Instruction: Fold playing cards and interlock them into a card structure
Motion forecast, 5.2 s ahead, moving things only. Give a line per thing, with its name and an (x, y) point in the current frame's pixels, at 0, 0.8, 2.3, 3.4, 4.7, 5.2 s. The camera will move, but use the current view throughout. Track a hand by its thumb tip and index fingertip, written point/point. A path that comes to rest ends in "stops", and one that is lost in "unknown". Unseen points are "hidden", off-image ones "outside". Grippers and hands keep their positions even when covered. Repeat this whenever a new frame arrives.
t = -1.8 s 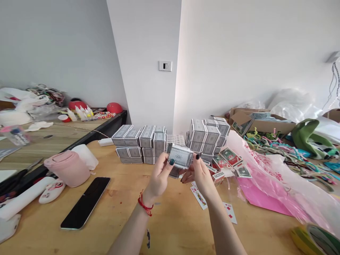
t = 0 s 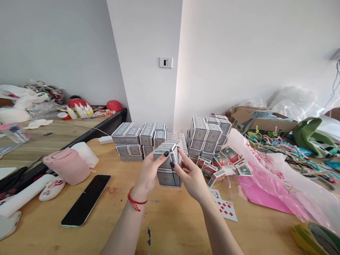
interlocked playing card structure: (169, 164) (169, 157) (171, 153) (171, 149) (174, 152) (176, 150)
left hand: (168, 154)/(170, 147) (160, 151)/(165, 150) (168, 154)/(165, 152) (171, 154)/(162, 151) (165, 151)/(163, 147) (180, 165)/(166, 152)
right hand: (175, 165)/(179, 150) (175, 165)/(177, 149) (176, 162)/(180, 150) (174, 164)/(174, 154) (178, 171)/(180, 153) (185, 163)/(180, 154)

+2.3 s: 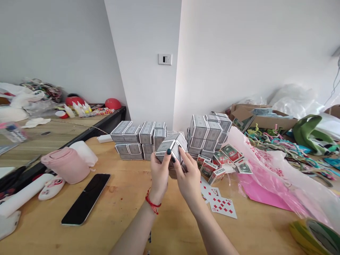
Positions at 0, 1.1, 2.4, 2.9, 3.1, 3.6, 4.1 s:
interlocked playing card structure: (172, 152) (171, 148) (175, 151) (177, 149) (180, 149) (178, 153) (177, 155)
left hand: (168, 153)/(165, 151) (172, 153)/(162, 150) (165, 150)/(163, 146) (181, 164)/(166, 151) (179, 164)/(168, 153) (179, 166)/(178, 153) (176, 157)/(178, 156)
right hand: (176, 161)/(180, 149) (174, 163)/(174, 153) (179, 170)/(180, 151) (185, 162)/(181, 153) (185, 160)/(181, 155) (187, 159)/(189, 146) (183, 162)/(190, 144)

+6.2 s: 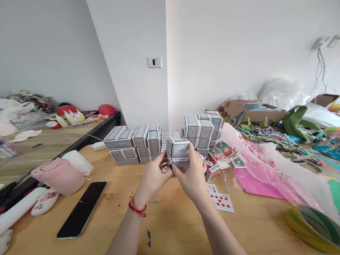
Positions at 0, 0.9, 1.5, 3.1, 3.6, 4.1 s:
interlocked playing card structure: (178, 154) (177, 158) (171, 161) (165, 167) (166, 168) (169, 159)
left hand: (173, 168)/(172, 152) (171, 169)/(171, 153) (164, 163)/(166, 157) unknown
right hand: (176, 165)/(189, 143) (174, 176)/(189, 143) (179, 168)/(186, 143) (176, 169)/(172, 156) (178, 195)/(172, 156) (173, 178)/(176, 148)

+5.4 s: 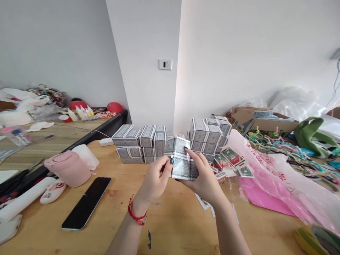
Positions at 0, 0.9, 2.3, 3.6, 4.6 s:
left hand: (172, 163)/(166, 173) (170, 158)/(168, 168) (176, 165)/(174, 150) (167, 156)/(166, 160) (166, 158)/(170, 161)
right hand: (181, 177)/(186, 150) (197, 157)/(197, 155) (186, 168)/(188, 160) (178, 172)/(187, 156) (183, 174)/(191, 157)

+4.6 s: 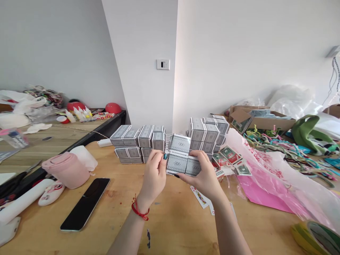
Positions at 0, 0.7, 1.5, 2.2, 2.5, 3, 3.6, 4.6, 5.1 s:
interlocked playing card structure: (182, 157) (175, 155) stops
left hand: (164, 158)/(168, 161) (168, 158)/(163, 152) (173, 159)/(174, 154) (165, 155)/(168, 153) (164, 155)/(168, 153) (165, 155)/(169, 154) (166, 155)/(169, 154) (171, 159)/(172, 153) (176, 166)/(171, 155)
right hand: (181, 173)/(189, 157) (182, 171)/(185, 159) (180, 168)/(181, 151) (177, 168)/(186, 150) (175, 170)/(186, 150) (176, 168)/(186, 152) (175, 172)/(185, 148) (174, 174)/(183, 148) (172, 175)/(187, 147)

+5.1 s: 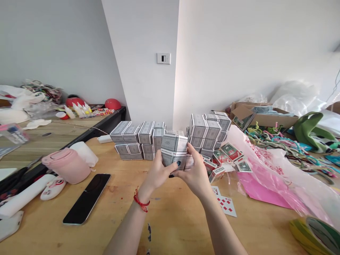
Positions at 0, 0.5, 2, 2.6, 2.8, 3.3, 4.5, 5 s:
interlocked playing card structure: (175, 152) (173, 153) (179, 169) (179, 170) (180, 169) (180, 175) (184, 158) (181, 157)
left hand: (177, 162)/(172, 151) (177, 158)/(168, 146) (179, 167)/(171, 144) (177, 162)/(176, 148) (178, 163)/(174, 144) (176, 159)/(182, 157) (170, 154)/(165, 140) (165, 151)/(158, 138)

